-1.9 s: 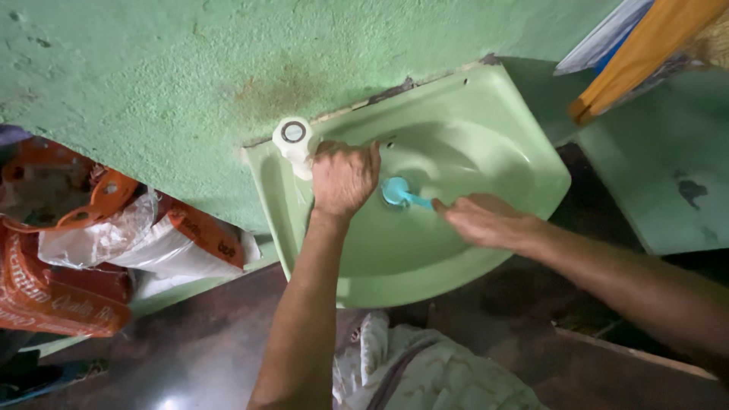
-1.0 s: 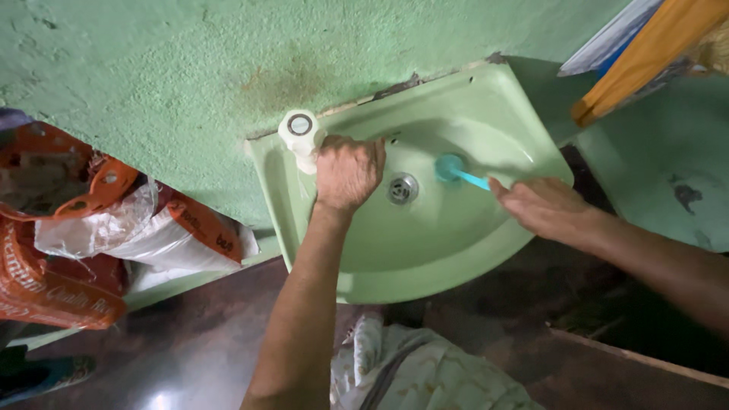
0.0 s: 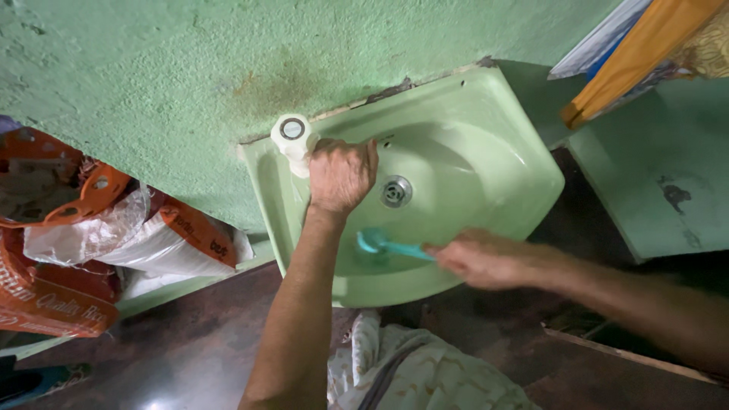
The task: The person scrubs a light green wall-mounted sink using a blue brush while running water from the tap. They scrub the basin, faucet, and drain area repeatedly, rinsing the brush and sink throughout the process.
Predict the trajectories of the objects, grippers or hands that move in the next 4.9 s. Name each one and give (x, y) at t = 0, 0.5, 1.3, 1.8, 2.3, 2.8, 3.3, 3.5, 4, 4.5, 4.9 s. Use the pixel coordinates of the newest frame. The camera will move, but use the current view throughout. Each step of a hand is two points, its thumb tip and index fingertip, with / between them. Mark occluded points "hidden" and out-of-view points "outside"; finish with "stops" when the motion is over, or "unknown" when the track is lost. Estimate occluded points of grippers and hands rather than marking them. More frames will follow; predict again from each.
blue scrub brush: (410, 251) (478, 228) (483, 216) (459, 227) (409, 252) (432, 238) (454, 212) (375, 231) (395, 239) (426, 232) (439, 174)
left hand: (374, 141)/(361, 163) (373, 141)/(360, 162) (372, 140)/(360, 160) (372, 141)/(360, 163) (375, 144)/(362, 165) (372, 178)/(373, 166) (365, 172)/(365, 162) (360, 172)/(364, 163) (364, 170)/(363, 159) (366, 177)/(361, 152) (360, 181)/(364, 163)
right hand: (451, 259)/(440, 254) (520, 228)/(518, 233) (516, 230)/(518, 236) (487, 235)/(490, 240) (448, 255)/(452, 261) (463, 243)/(458, 242) (488, 216)/(468, 210) (412, 234)/(397, 223) (434, 231)/(423, 226) (458, 227)/(445, 223) (461, 183)/(452, 175)

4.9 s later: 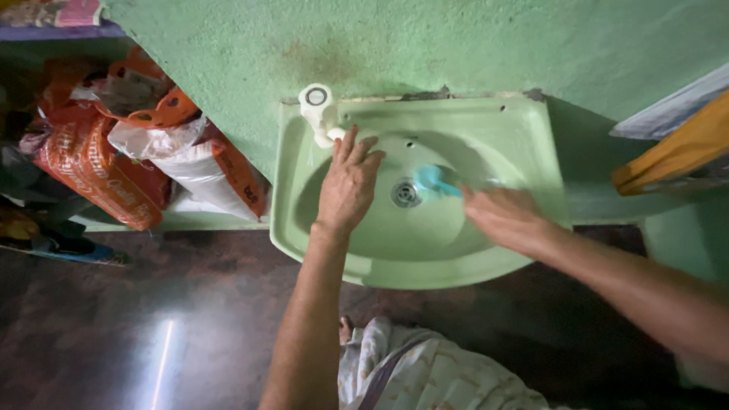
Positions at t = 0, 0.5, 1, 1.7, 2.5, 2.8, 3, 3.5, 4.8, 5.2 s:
blue scrub brush: (456, 191) (401, 192) (443, 162) (422, 153) (404, 129) (421, 125) (390, 118) (399, 134) (403, 132) (397, 135)
left hand: (372, 167)/(382, 153) (370, 165)/(381, 151) (365, 166)/(380, 148) (368, 162)/(381, 148) (369, 165)/(363, 156) (368, 163)/(373, 159) stops
right hand: (473, 206)/(469, 198) (444, 213)/(427, 194) (477, 161)/(444, 152) (469, 155)/(431, 145) (454, 150)/(416, 125) (463, 142)/(428, 120) (440, 140)/(408, 117) (445, 158)/(413, 130) (444, 163)/(416, 132) (439, 164)/(411, 133)

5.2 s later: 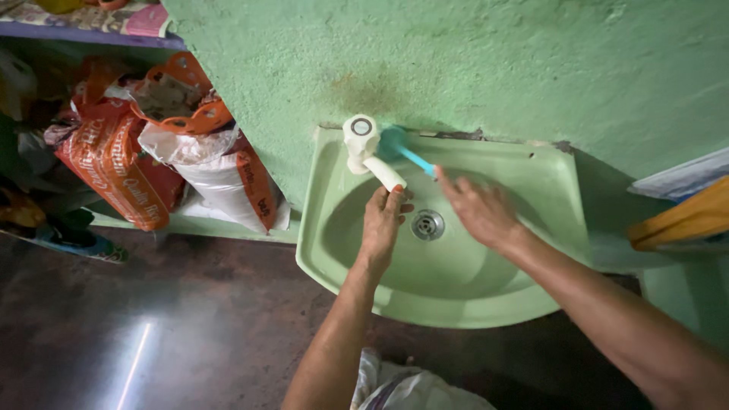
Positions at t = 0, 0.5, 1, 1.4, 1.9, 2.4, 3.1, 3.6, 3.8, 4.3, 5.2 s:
blue scrub brush: (426, 166) (494, 177) (515, 185) (437, 179) (488, 187) (542, 190) (567, 204) (572, 180) (574, 211) (569, 220) (554, 197)
right hand: (464, 198)/(439, 166) (518, 215)/(506, 183) (533, 224)/(527, 188) (465, 225)/(463, 187) (506, 232)/(512, 195) (542, 231)/(552, 196) (564, 246)/(580, 211) (577, 224)/(590, 191) (580, 253)/(593, 215) (569, 269)/(588, 230) (536, 246)/(554, 210)

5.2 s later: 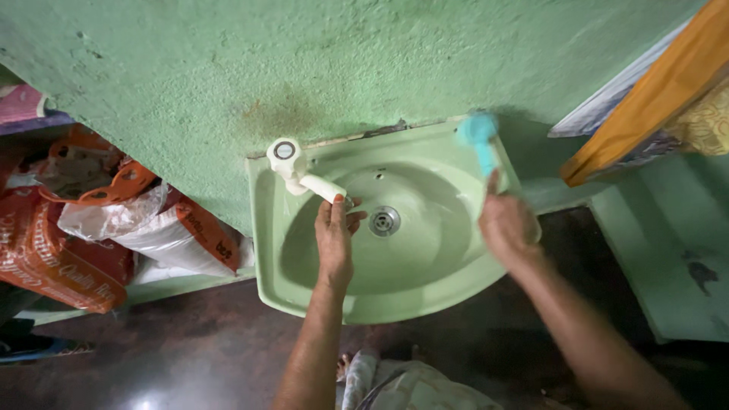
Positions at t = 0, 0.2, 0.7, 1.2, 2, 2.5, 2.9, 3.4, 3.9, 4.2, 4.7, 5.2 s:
blue scrub brush: (487, 162) (449, 169) (484, 160) (421, 173) (470, 168) (467, 161) (447, 167) (421, 179) (446, 172) (376, 192) (395, 185) (347, 188)
right hand: (485, 212)/(491, 173) (471, 210)/(470, 172) (483, 198)/(492, 164) (439, 206)/(445, 176) (469, 200)/(466, 184) (465, 195)/(474, 167) (455, 205)/(460, 175) (437, 216)/(442, 187) (445, 212)/(455, 183) (409, 233)/(407, 195) (420, 226)/(419, 208) (389, 223)/(372, 189)

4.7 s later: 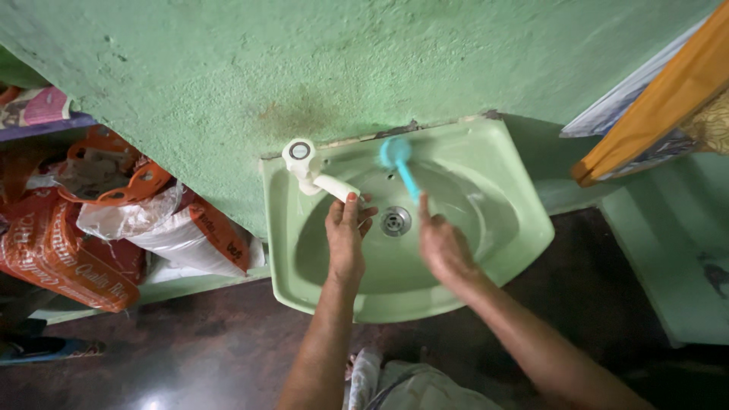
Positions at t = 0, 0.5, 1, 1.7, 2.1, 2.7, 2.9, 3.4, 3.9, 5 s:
blue scrub brush: (410, 183) (363, 186) (388, 177) (378, 170) (374, 168) (387, 189) (373, 182) (378, 187) (378, 181) (381, 195)
left hand: (351, 196)/(359, 196) (353, 195)/(361, 196) (354, 193)/(362, 196) (351, 193)/(360, 197) (351, 193)/(360, 195) (346, 195)/(338, 191) (336, 184)/(306, 181) (261, 153)/(290, 137) (319, 126)/(319, 133) (282, 128)/(305, 130)
right hand: (434, 225)/(434, 207) (403, 222)/(388, 187) (439, 197)/(408, 171) (416, 191)/(388, 165) (421, 191)/(391, 163) (402, 201)/(387, 187) (385, 192)/(382, 196) (390, 195)/(375, 189) (389, 191)/(392, 195) (390, 201)/(378, 199)

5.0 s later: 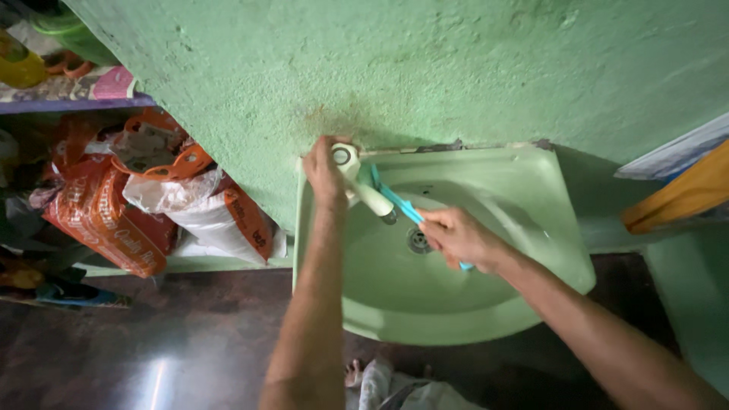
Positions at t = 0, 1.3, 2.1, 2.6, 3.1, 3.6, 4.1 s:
blue scrub brush: (412, 214) (427, 201) (427, 192) (467, 194) (448, 200) (429, 204) (411, 216)
left hand: (325, 134)/(346, 139) (372, 222)/(352, 189) (360, 236)/(333, 197) (344, 242)/(330, 203) (349, 243)/(333, 205) (356, 212)/(345, 189) (326, 194)/(362, 172)
right hand: (421, 222)/(409, 217) (468, 233)/(440, 195) (476, 217)/(443, 189) (505, 233)/(485, 196) (480, 248)/(469, 207) (440, 222)/(429, 211) (451, 261)/(431, 214)

